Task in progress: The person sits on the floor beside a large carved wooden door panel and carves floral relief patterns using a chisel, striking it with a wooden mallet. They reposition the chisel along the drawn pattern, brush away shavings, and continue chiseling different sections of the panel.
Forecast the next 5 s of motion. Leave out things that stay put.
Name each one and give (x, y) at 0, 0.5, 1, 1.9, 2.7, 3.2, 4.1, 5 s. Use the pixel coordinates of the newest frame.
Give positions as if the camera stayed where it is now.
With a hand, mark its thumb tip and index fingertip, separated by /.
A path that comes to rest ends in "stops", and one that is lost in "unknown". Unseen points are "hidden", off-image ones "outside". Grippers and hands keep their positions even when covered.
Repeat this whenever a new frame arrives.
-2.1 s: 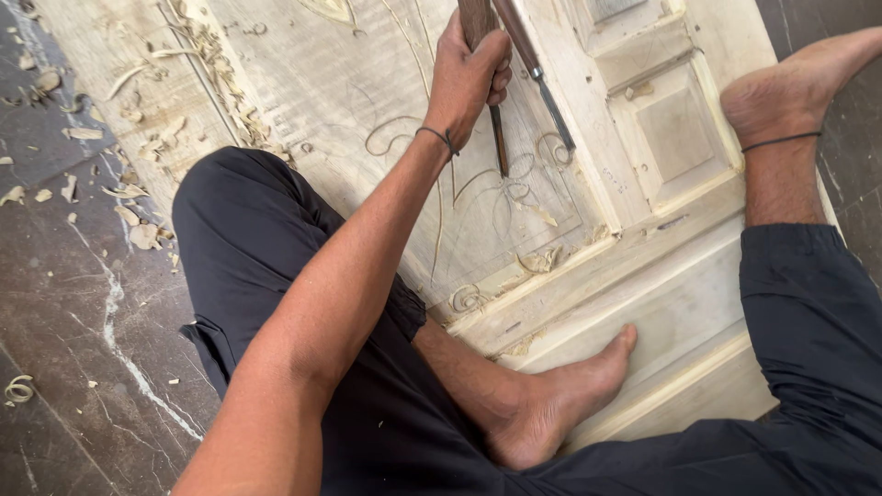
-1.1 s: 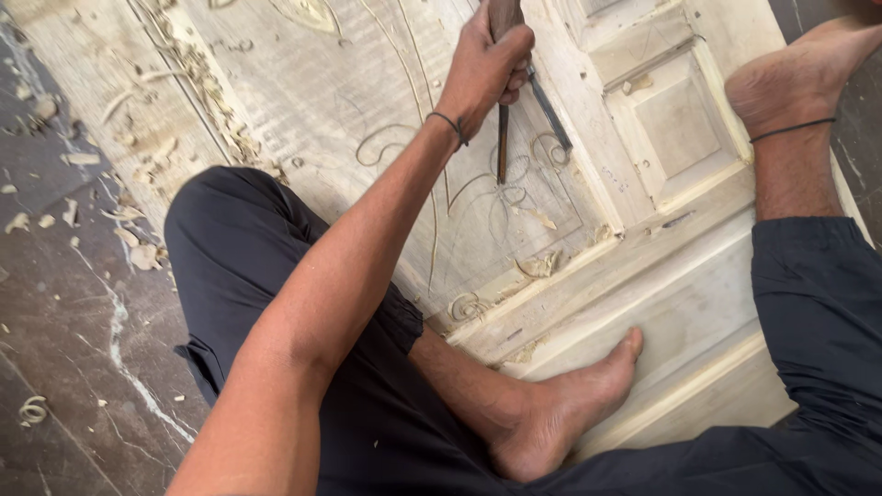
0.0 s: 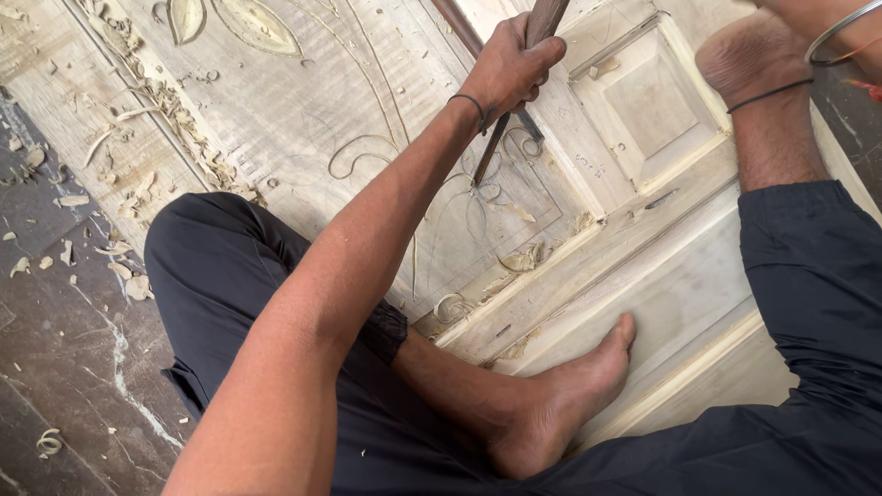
wooden-handled carving chisel: (518, 77) (541, 83) (546, 86) (574, 113) (604, 141) (605, 169) (582, 133) (582, 115)
flat wooden block mallet: (769, 19) (739, 18) (768, 59) (746, 166) (762, 213) (744, 260) (744, 207) (744, 169)
left hand: (560, 43)/(549, 47) (580, 64)/(566, 69) (589, 79)/(577, 84) (619, 121)/(602, 116) (633, 163)/(618, 154) (629, 202)/(619, 187) (619, 148)/(600, 139) (614, 128)/(603, 115)
right hand: (734, 6)/outside (745, 26)/(758, 13) (762, 87)/(798, 51) (712, 209)/(797, 97) (728, 260)/(827, 164) (725, 285)/(853, 221) (724, 239)/(820, 160) (735, 207)/(811, 100)

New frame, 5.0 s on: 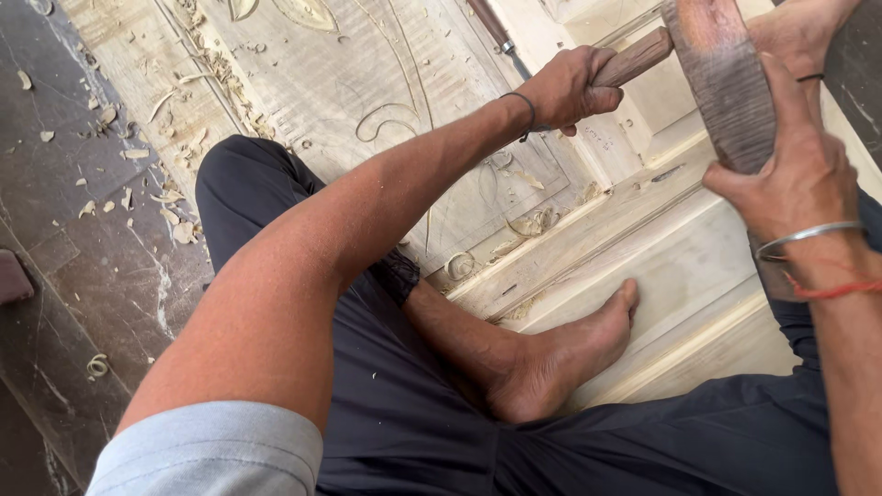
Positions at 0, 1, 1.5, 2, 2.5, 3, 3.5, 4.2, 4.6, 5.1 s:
wooden-handled carving chisel: (590, 83) (562, 60) (546, 52) (539, 53) (541, 49) (538, 52) (536, 56) (533, 54) (529, 52) (517, 57)
flat wooden block mallet: (740, 124) (769, 26) (713, 14) outside outside outside outside outside outside outside
left hand: (619, 94)/(611, 84) (598, 51)/(584, 48) (585, 42)/(569, 42) (578, 43)/(571, 42) (575, 39)/(569, 37) (571, 43)/(563, 41) (567, 46)/(559, 45) (563, 48)/(557, 47) (556, 45)/(549, 45) (547, 44)/(537, 43)
right hand: (733, 163)/(802, 52) (718, 84)/outside (695, 62)/outside (715, 40)/outside (706, 29)/outside outside (701, 32)/outside (697, 33)/outside outside (671, 22)/outside

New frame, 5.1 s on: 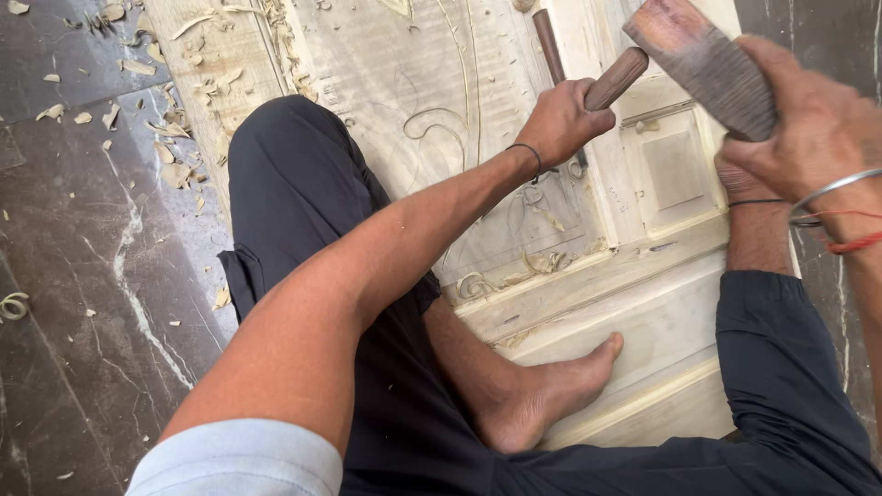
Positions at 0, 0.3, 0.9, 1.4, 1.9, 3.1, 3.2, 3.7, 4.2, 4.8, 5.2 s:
wooden-handled carving chisel: (576, 117) (574, 121) (567, 120) (561, 121) (556, 124) (546, 127) (544, 128) (541, 131) (538, 134) (534, 141) (532, 145)
flat wooden block mallet: (736, 96) (732, 103) (714, 102) (815, 66) (712, 92) (728, 81) (709, 89) (774, 66) (708, 74) (674, 100) (727, 74)
left hand: (609, 117)/(595, 111) (609, 120)/(598, 117) (602, 118)/(587, 114) (597, 123)/(588, 114) (589, 117)/(577, 115) (579, 119)/(570, 110) (577, 121)/(566, 117) (572, 118)/(556, 117) (567, 122)/(554, 119) (565, 128)/(554, 126) (569, 129)/(554, 131)
right hand: (730, 143)/(757, 46) (735, 154)/(758, 54) (730, 140)/(761, 40) (750, 110)/(819, 23) (724, 149)/(752, 40) (713, 112)/(763, 0) (715, 155)/(741, 41) (704, 96)/outside (701, 141)/(738, 30) (688, 166)/(702, 70) (687, 144)/(738, 29)

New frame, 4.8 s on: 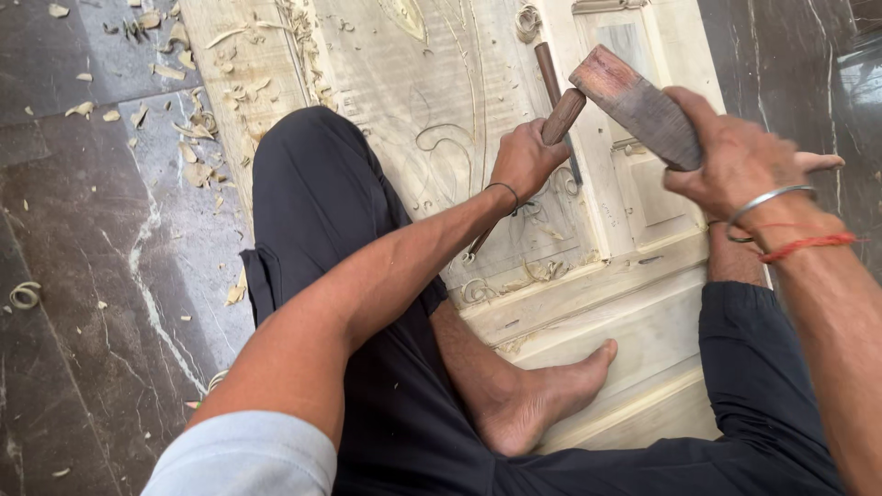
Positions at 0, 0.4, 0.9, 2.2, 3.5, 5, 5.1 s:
wooden-handled carving chisel: (535, 160) (533, 163) (535, 164) (510, 180) (468, 140) (480, 131) (485, 134)
flat wooden block mallet: (661, 127) (709, 105) (672, 129) (658, 129) (655, 313) (612, 278) (606, 279)
left hand: (564, 148)/(553, 146) (568, 149)/(553, 151) (566, 154)/(553, 159) (541, 157)/(523, 156) (492, 84)/(482, 97) (482, 73)/(479, 89) (488, 78)/(485, 92)
right hand: (675, 186)/(687, 101) (675, 165)/(718, 67) (668, 183)/(695, 95) (635, 189)/(672, 96) (822, 130)/(799, 135) (609, 290)/(637, 271) (605, 295)/(625, 280)

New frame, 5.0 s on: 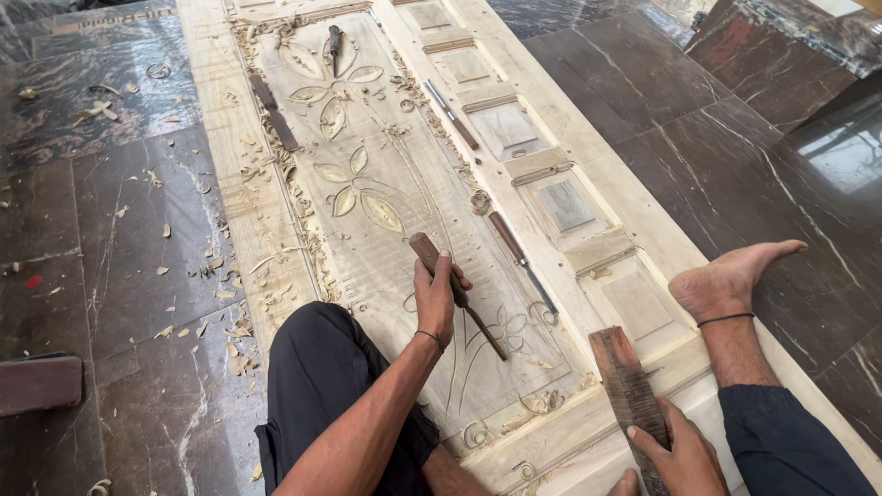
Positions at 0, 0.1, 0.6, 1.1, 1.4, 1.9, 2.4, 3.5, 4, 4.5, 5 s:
wooden-handled carving chisel: (455, 293) (458, 295) (484, 299) (472, 279) (455, 256) (516, 237) (523, 233) (557, 240) (567, 234) (557, 233) (565, 233)
flat wooden block mallet: (634, 405) (631, 407) (627, 408) (635, 419) (636, 413) (637, 414) (642, 411) (655, 417) (704, 204) (642, 195) (677, 197)
left hand: (444, 252)/(447, 262) (449, 254)/(452, 264) (496, 276)/(486, 273) (481, 246)/(475, 254) (459, 232)/(453, 236) (548, 216)/(532, 234) (554, 213)/(545, 227) (592, 235)/(587, 220) (600, 225)/(590, 228) (594, 220)/(583, 225) (599, 218)/(592, 220)
right hand: (634, 420)/(660, 393) (634, 427)/(654, 405) (617, 411)/(645, 393) (624, 418)/(645, 396) (620, 413)/(639, 394) (612, 422)/(647, 402) (614, 415)/(651, 404) (637, 432)/(664, 417) (720, 251)/(716, 245) (658, 238)/(651, 163) (671, 219)/(685, 194)

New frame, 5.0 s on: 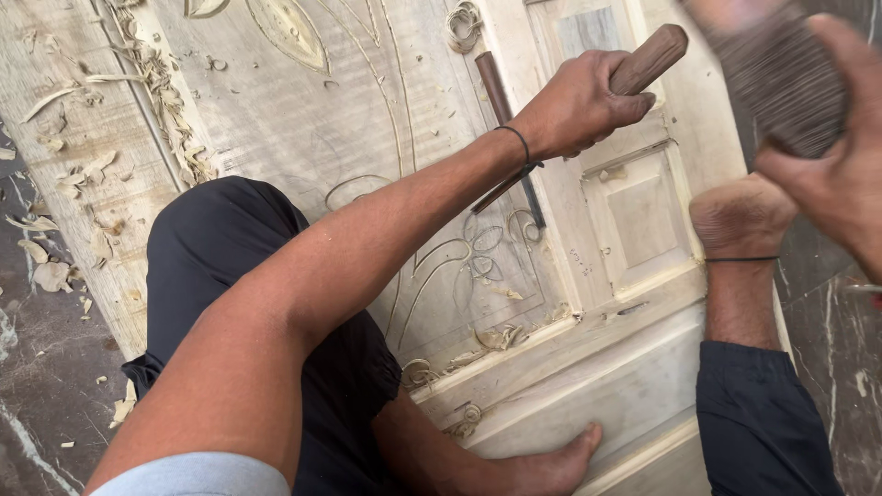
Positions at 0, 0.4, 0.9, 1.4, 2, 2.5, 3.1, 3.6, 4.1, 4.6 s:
wooden-handled carving chisel: (586, 113) (592, 110) (591, 114) (585, 109) (571, 98) (556, 94) (544, 88) (525, 85) (513, 91) (496, 94)
flat wooden block mallet: (788, 90) (824, 172) (777, 84) (784, 186) (794, 163) (805, 3) outside outside (806, 49) outside
left hand: (651, 102)/(634, 98) (654, 101)/(636, 97) (642, 105)/(632, 99) (633, 101)/(622, 95) (620, 80)/(605, 74) (598, 68)/(590, 52) (580, 58)/(570, 51) (558, 46)/(553, 48) (548, 45)/(537, 38) (524, 39)/(516, 45)
right hand: (755, 124)/(795, 82) (717, 122)/(755, 82) (711, 121)/(748, 77) (715, 114)/(754, 70) (717, 100)/(756, 54) (716, 60)/(755, 4) (714, 34)/outside (724, 24)/outside outside (716, 6)/outside

